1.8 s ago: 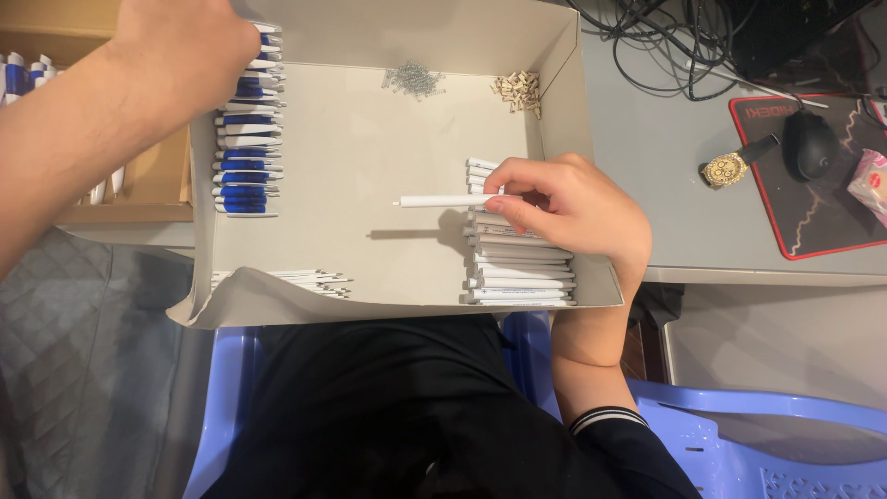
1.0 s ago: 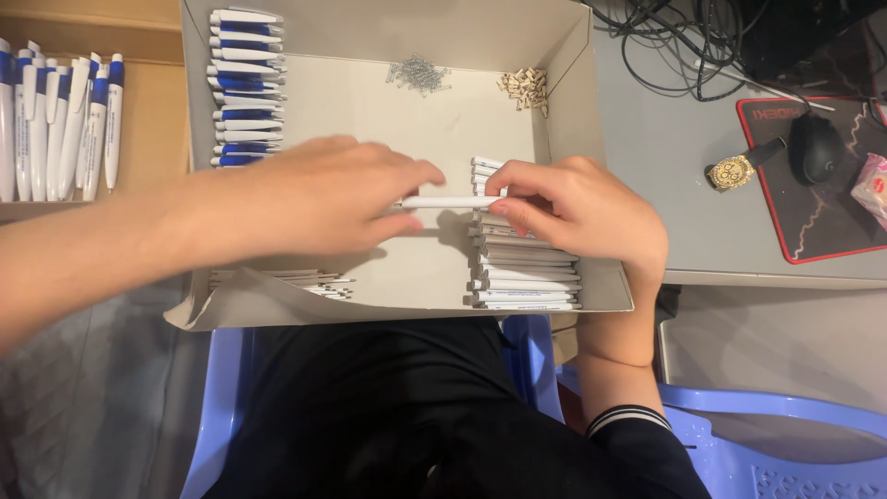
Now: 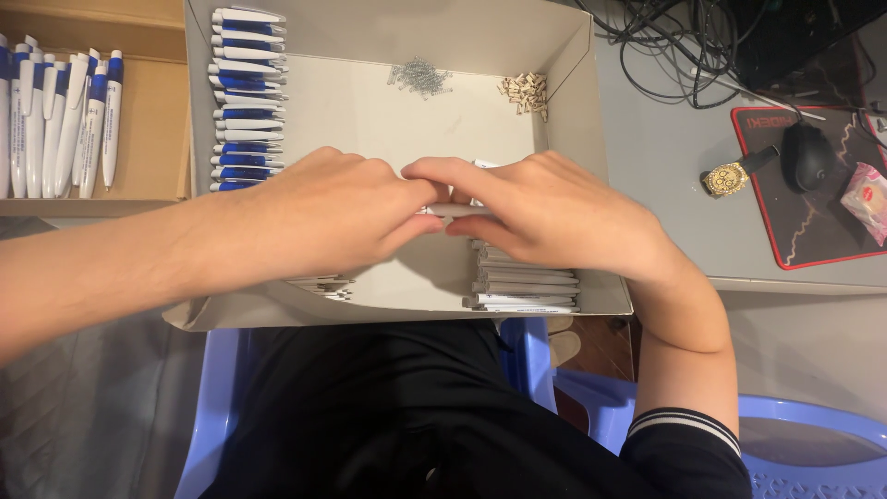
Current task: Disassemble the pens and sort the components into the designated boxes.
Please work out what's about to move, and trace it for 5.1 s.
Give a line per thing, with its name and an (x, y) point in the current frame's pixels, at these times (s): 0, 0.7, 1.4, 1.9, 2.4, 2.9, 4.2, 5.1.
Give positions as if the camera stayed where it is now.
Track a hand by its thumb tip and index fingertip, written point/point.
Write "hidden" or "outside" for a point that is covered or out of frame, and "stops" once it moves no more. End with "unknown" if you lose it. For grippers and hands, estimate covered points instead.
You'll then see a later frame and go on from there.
white pen barrel: (468, 211) (467, 203) (491, 195) (468, 63) (494, 47) (519, 32) (522, 291) hidden
thin white ink refill: hidden (404, 207) (311, 257) hidden hidden hidden hidden hidden
white and blue pen: (111, 119) (111, 119) (111, 119) (111, 119) (111, 119) (111, 119) (111, 119) (114, 137)
left hand: (435, 222)/(430, 211) (336, 210)/(327, 217) (276, 243)/(259, 248) (213, 231)/(229, 243) (280, 178)/(261, 186) (101, 89)/(85, 97) (135, 121)/(104, 99) (97, 51)/(145, 75)
right hand: (457, 222)/(419, 170) (462, 210)/(441, 200) (472, 191)/(463, 198) (441, 70)/(458, 83) (443, 38)/(466, 46) (444, 52)/(439, 56) (514, 300)/(497, 291) (498, 249)/(483, 237)

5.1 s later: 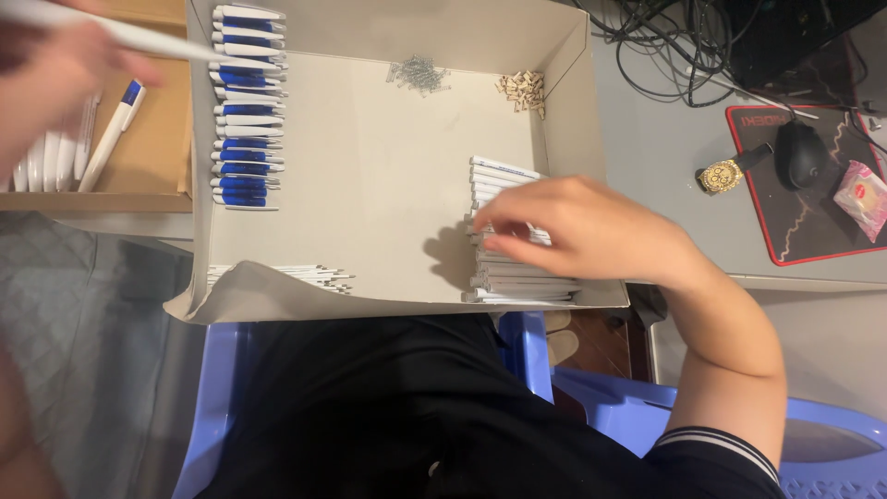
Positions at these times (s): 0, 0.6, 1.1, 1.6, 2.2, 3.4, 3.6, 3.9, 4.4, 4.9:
white printed pen barrel: (180, 49) (432, 183) (456, 196) (453, 207) (454, 207) (451, 201) stops
blue pen top with white clip: (42, 12) (342, 175) (387, 187) (381, 211) (383, 211) (386, 207) (383, 201) stops
left hand: (95, 49)/(142, 74) (384, 219)/(405, 179) (369, 224)/(384, 181) (378, 224)/(387, 208) (380, 230)/(388, 210) (374, 213)/(366, 234) (369, 210)/(391, 194) (370, 215)/(387, 193) (362, 203)/(385, 194) (366, 203)/(358, 235)
right hand: (492, 245)/(477, 234) (478, 200)/(474, 214) (500, 207)/(510, 221) (511, 197)/(526, 231) (511, 192)/(536, 237) (513, 184)/(537, 224) (510, 182)/(539, 226) (509, 178)/(537, 227) (505, 183)/(515, 223) (503, 188)/(498, 218)

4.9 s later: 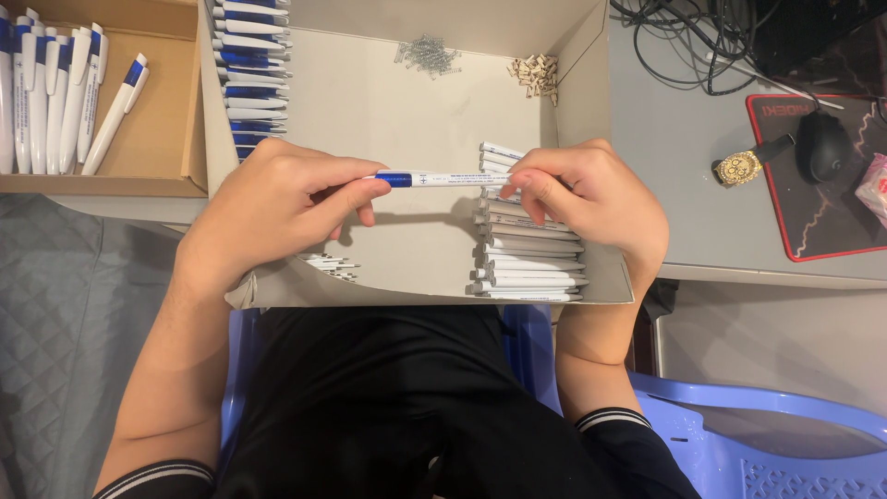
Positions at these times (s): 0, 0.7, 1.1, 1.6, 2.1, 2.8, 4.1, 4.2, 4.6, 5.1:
left hand: (380, 186)/(369, 220) (375, 182)/(367, 229) (375, 178)/(367, 232) (385, 197)/(404, 163) (381, 190)/(395, 180) (370, 176)/(377, 208) (380, 188)/(390, 188) (380, 187)/(389, 190) (372, 178)/(376, 209) (368, 174)/(364, 224)
right hand: (521, 174)/(513, 205) (514, 183)/(505, 186) (508, 190)/(506, 182) (522, 173)/(513, 186) (521, 176)/(517, 195) (508, 191)/(505, 187) (514, 184)/(508, 190) (514, 184)/(507, 190) (509, 191)/(506, 187) (507, 194)/(506, 187)

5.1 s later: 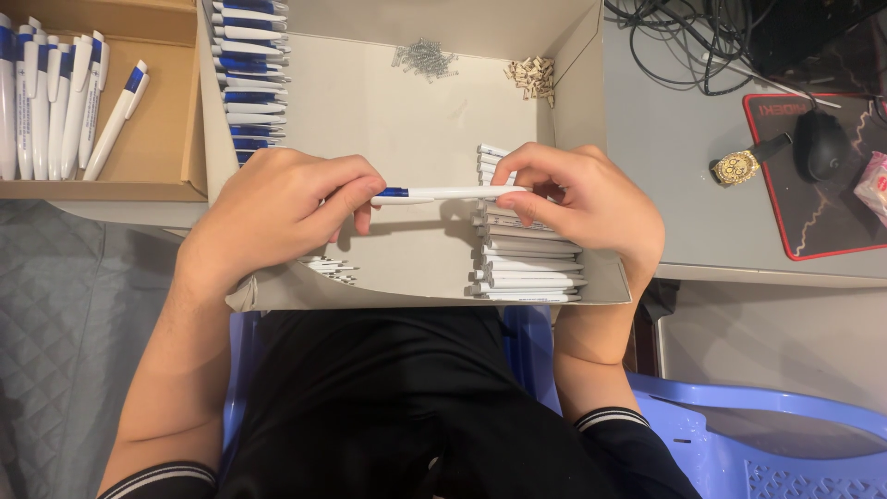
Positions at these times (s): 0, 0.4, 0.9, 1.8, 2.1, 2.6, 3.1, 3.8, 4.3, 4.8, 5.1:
blue pen top with white clip: (392, 194) (390, 187) (389, 188) (391, 188) (391, 184) (395, 190) (379, 167) (314, 108) (248, 60) (258, 67) (266, 69)
left hand: (364, 177)/(361, 227) (385, 209)/(391, 177) (379, 192)/(387, 192) (383, 206)/(389, 177) (381, 197)/(386, 180) (376, 189)/(378, 204) (368, 173)/(382, 173) (295, 116)/(306, 92) (208, 53)/(227, 39) (229, 63)/(243, 54) (231, 62)/(244, 51)
right hand: (503, 196)/(502, 189) (517, 177)/(517, 201) (506, 191)/(504, 190) (518, 176)/(513, 195) (514, 183)/(507, 190) (504, 192)/(507, 182) (512, 182)/(512, 177) (517, 185)/(513, 183) stops

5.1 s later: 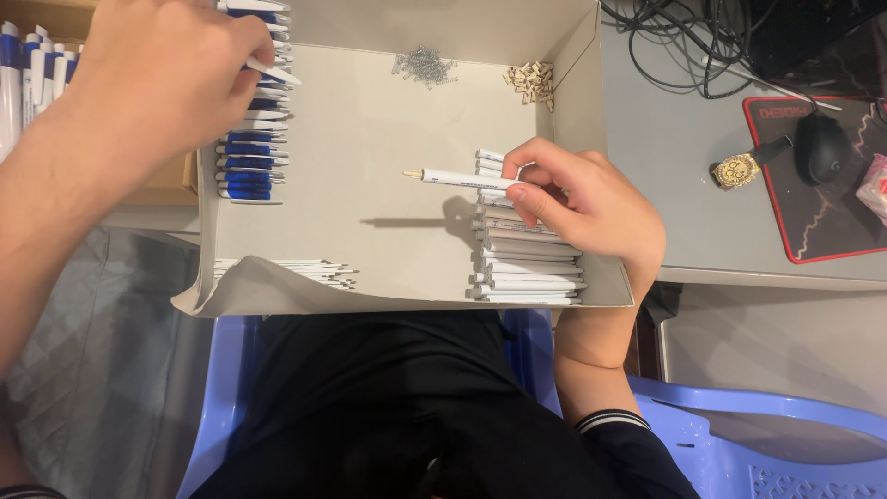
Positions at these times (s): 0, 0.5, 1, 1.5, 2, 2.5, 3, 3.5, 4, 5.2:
white printed pen barrel: (473, 180) (472, 182) (474, 184) (473, 184) (469, 185) (475, 202) (473, 203) (474, 204) (473, 203) (489, 169)
blue pen top with white clip: (269, 72) (272, 103) hidden hidden hidden hidden hidden hidden hidden hidden
small beige pen plunger: (412, 173) (412, 175) (414, 177) (413, 180) (409, 179) (434, 194) hidden hidden hidden hidden
thin white ink refill: hidden hidden hidden hidden hidden hidden (434, 189) (436, 190) (436, 189) (456, 177)
left hand: (234, 66)/(247, 55) (230, 89)/(234, 91) (201, 119)/(209, 138) (200, 108)/(212, 142) (378, 190)/(384, 140) (426, 204)/(384, 207) (419, 167)/(389, 174) (474, 75)/(454, 97) (526, 60)/(523, 57) (452, 186)/(436, 182)
right hand: (515, 187)/(515, 185) (515, 188)/(513, 185) (514, 189)/(514, 187) (516, 191)/(515, 188) (512, 191)/(512, 188) (501, 212)/(495, 194) (503, 214)/(491, 206) (502, 214)/(495, 205) (503, 213)/(494, 205) (503, 180)/(482, 165)

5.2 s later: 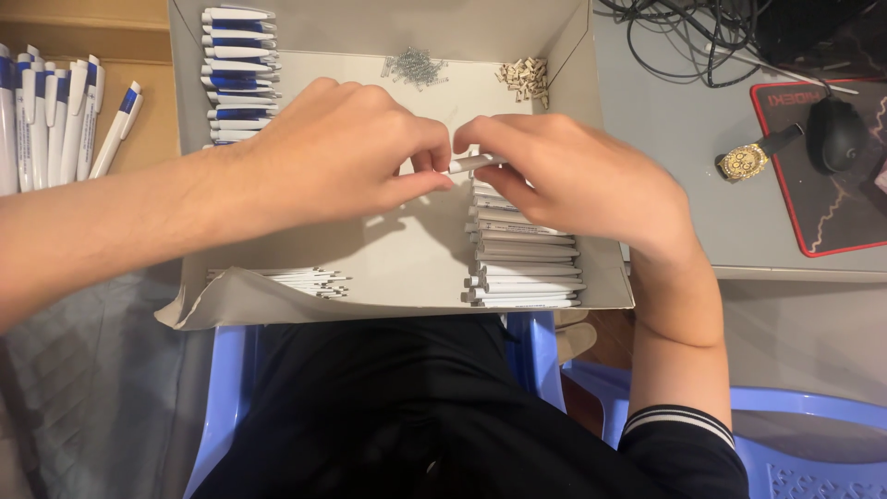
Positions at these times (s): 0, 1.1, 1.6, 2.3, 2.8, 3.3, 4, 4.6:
white printed pen barrel: (478, 162) (506, 164) (452, 40) (436, 41) hidden hidden (505, 153) (502, 151)
thin white ink refill: (445, 171) (393, 215) (291, 261) hidden hidden hidden hidden hidden
left hand: (441, 179)/(426, 176) (321, 204)/(302, 220) (209, 228)/(227, 236) (202, 223)/(217, 249) (233, 172)/(236, 183) (42, 82)/(46, 76) (141, 124)/(91, 124) (136, 117)/(93, 126)
right hand: (491, 172)/(470, 158) (470, 162)/(473, 168) (468, 39)/(448, 46) (451, 40)/(443, 51) (473, 95)/(444, 98) (508, 228)/(501, 225) (532, 247)/(555, 245) (579, 165)/(559, 186)

